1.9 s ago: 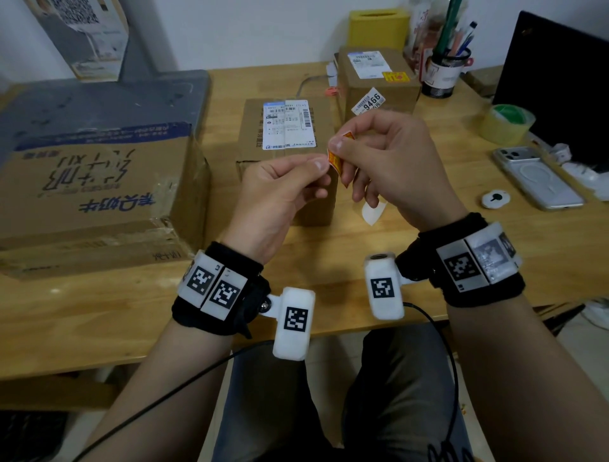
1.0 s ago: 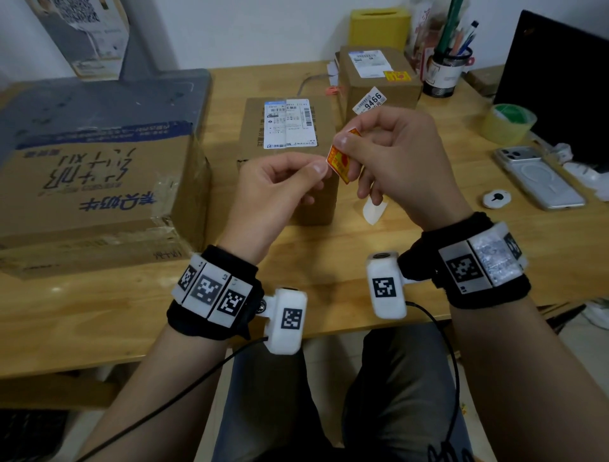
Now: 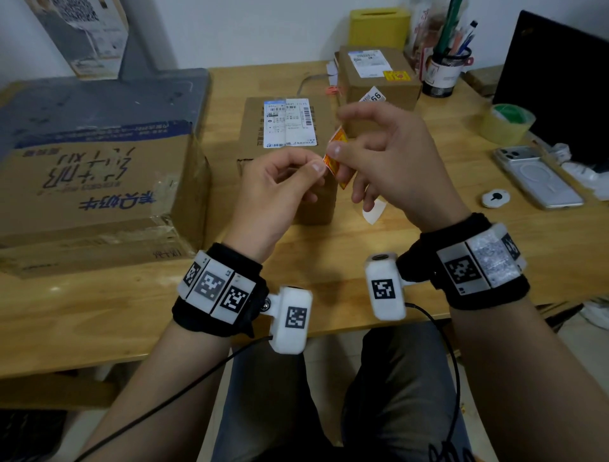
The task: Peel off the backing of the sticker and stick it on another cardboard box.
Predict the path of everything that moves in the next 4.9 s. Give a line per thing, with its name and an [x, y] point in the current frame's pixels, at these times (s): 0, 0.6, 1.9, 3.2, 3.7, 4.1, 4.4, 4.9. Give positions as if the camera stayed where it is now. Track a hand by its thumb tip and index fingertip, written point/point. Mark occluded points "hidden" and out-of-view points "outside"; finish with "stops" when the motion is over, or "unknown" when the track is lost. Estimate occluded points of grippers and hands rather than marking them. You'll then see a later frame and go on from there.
yellow and red fragile sticker: [336, 160] [327, 178] [330, 180] [317, 165] [320, 166] [326, 157] [327, 164] [332, 142]
left hand: [318, 166]/[324, 169] [313, 166]/[319, 168] [317, 174]/[321, 177] [298, 156]/[301, 151] [301, 157]/[304, 151] [316, 165]/[307, 156] [316, 163]/[320, 153] [315, 167]/[321, 154]
right hand: [332, 144]/[339, 121] [321, 163]/[322, 167] [331, 164]/[330, 176] [353, 158]/[340, 166] [345, 162]/[343, 177] [345, 153]/[345, 168] [332, 150]/[329, 165] [329, 153]/[329, 166]

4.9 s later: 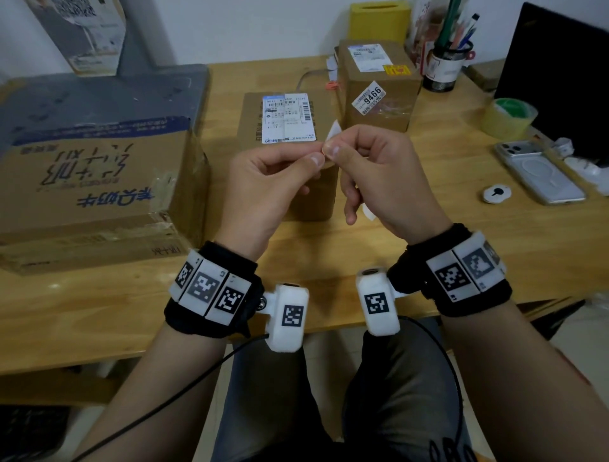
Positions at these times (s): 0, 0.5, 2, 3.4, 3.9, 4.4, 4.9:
yellow and red fragile sticker: [331, 136] [328, 142] [332, 153] [326, 147] [326, 143] [328, 139] [331, 164]
left hand: [314, 162]/[320, 149] [316, 164]/[314, 152] [328, 165]/[327, 146] [320, 163]/[330, 167] [314, 158]/[326, 159] [317, 159]/[324, 157] [322, 162]/[327, 161]
right hand: [328, 148]/[327, 161] [324, 151]/[321, 162] [331, 162]/[328, 170] [329, 168]/[330, 169] [333, 156]/[331, 154] [333, 159]/[327, 155] [333, 163]/[330, 167]

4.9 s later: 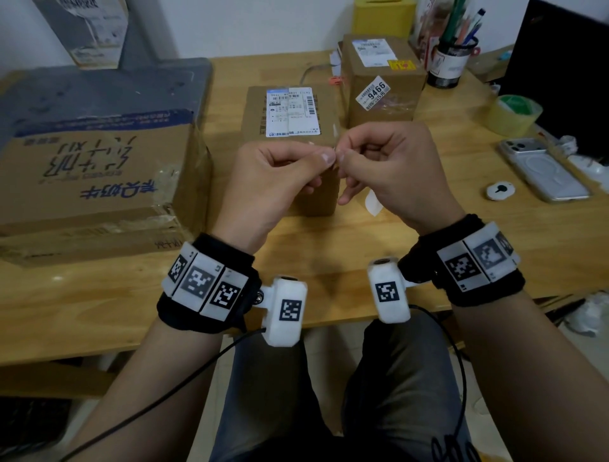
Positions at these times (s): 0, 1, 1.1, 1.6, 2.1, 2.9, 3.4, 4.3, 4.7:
yellow and red fragile sticker: [336, 157] [339, 140] [341, 140] [349, 149] [341, 137] [339, 147] [344, 148] [346, 142] [341, 128]
left hand: [327, 155]/[333, 154] [335, 165]/[346, 162] [338, 167]/[350, 165] [342, 159]/[350, 160] [337, 161]/[346, 158] [338, 164]/[346, 164] [337, 165]/[349, 157] [336, 161]/[347, 154] [338, 156]/[341, 147]
right hand: [338, 157]/[335, 161] [347, 168]/[345, 173] [349, 170]/[348, 176] [354, 163]/[352, 167] [350, 161]/[347, 166] [346, 168]/[347, 171] [349, 162]/[346, 162] [348, 151]/[350, 150] [348, 151]/[346, 149]

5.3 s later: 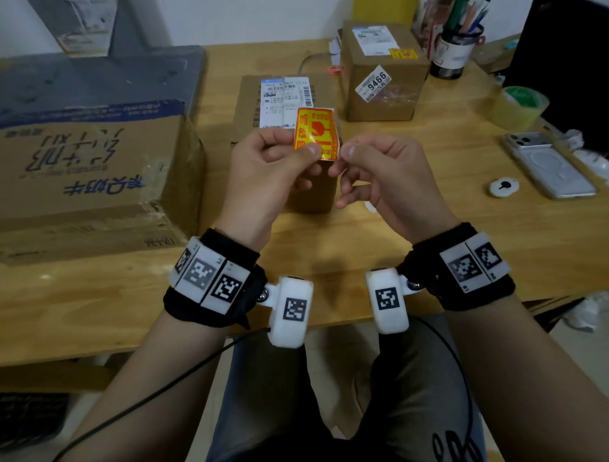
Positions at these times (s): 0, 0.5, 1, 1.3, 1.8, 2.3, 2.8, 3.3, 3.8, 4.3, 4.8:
yellow and red fragile sticker: [317, 133] [314, 104] [306, 125] [302, 126] [304, 125] [310, 124] [320, 129] [315, 134] [317, 129] stops
left hand: [314, 150]/[297, 142] [301, 113]/[289, 108] [291, 140]/[301, 130] [297, 137]/[298, 129] [299, 136]/[300, 128] [307, 136]/[310, 137] [307, 145]/[312, 145] [306, 150]/[314, 151] [309, 148]/[314, 147] [307, 154]/[313, 151] [310, 149]/[313, 147]
right hand: [341, 153]/[335, 161] [319, 118]/[316, 128] [307, 144]/[304, 147] [305, 150]/[302, 153] [307, 149]/[304, 151] [315, 139]/[313, 144] [314, 154]/[312, 155] [314, 160]/[313, 162] [316, 156]/[314, 158] [316, 159]/[314, 161] [315, 153]/[315, 155]

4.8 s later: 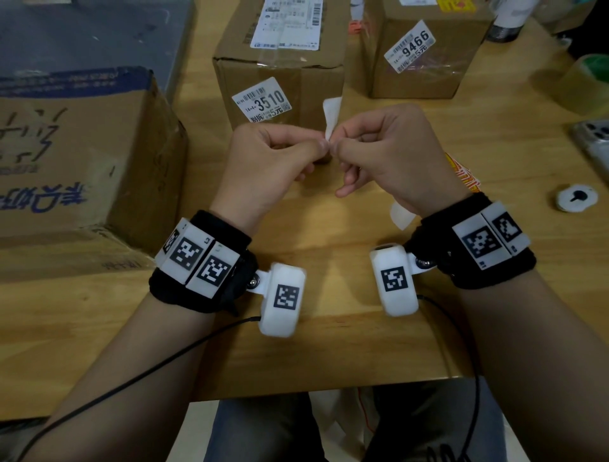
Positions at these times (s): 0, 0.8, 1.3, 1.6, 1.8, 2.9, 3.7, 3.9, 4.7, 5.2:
yellow and red fragile sticker: [332, 115] [335, 109] [332, 114] [331, 118] [331, 122] [335, 114] [332, 123] [331, 125] [389, 119] [389, 119]
left hand: [322, 143]/[326, 141] [324, 135]/[327, 134] [322, 140]/[329, 140] [323, 142]/[330, 145] [322, 142]/[331, 147] [322, 136]/[331, 143] [322, 135]/[333, 142] [313, 117]/[318, 123] [349, 123]/[361, 114] [386, 137]/[395, 129]
right hand: [328, 149]/[329, 154] [334, 144]/[330, 148] [332, 147]/[330, 153] [337, 147]/[336, 155] [337, 145]/[336, 154] [335, 131]/[334, 140] [334, 135]/[333, 143] [343, 126]/[345, 132] [442, 119]/[442, 126] [422, 164]/[459, 164]

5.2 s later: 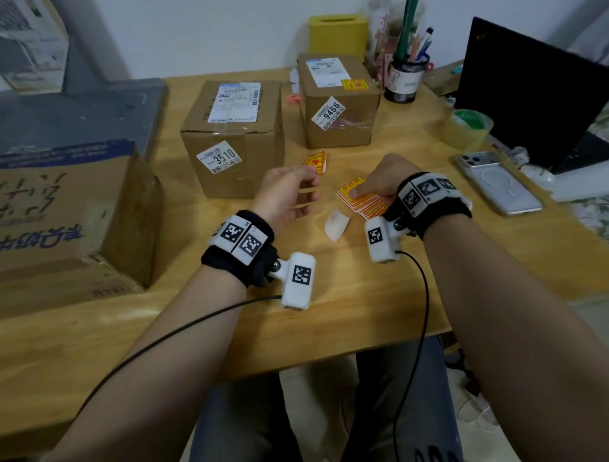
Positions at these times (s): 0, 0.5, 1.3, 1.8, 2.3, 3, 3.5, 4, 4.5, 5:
yellow and red fragile sticker: [352, 190] [334, 146] [264, 165] [265, 165] [264, 166] [256, 183] [257, 186] [259, 193] [260, 176] [297, 133]
white sticker backing paper: hidden hidden hidden hidden hidden hidden hidden hidden [260, 192] [248, 173]
left hand: [312, 175]/[317, 170] [294, 161]/[300, 163] [241, 168]/[250, 168] [242, 168]/[251, 166] [245, 168]/[250, 167] [251, 177]/[260, 179] [253, 181]/[262, 185] [255, 185]/[267, 187] [250, 180]/[255, 190] [235, 180]/[235, 182]
right hand: [348, 193]/[375, 190] [339, 141]/[342, 147] [274, 160]/[272, 166] [276, 161]/[271, 167] [274, 162]/[269, 167] [262, 178]/[259, 179] [263, 182]/[263, 185] [262, 181]/[263, 187] [271, 171]/[270, 178] [316, 134]/[314, 137]

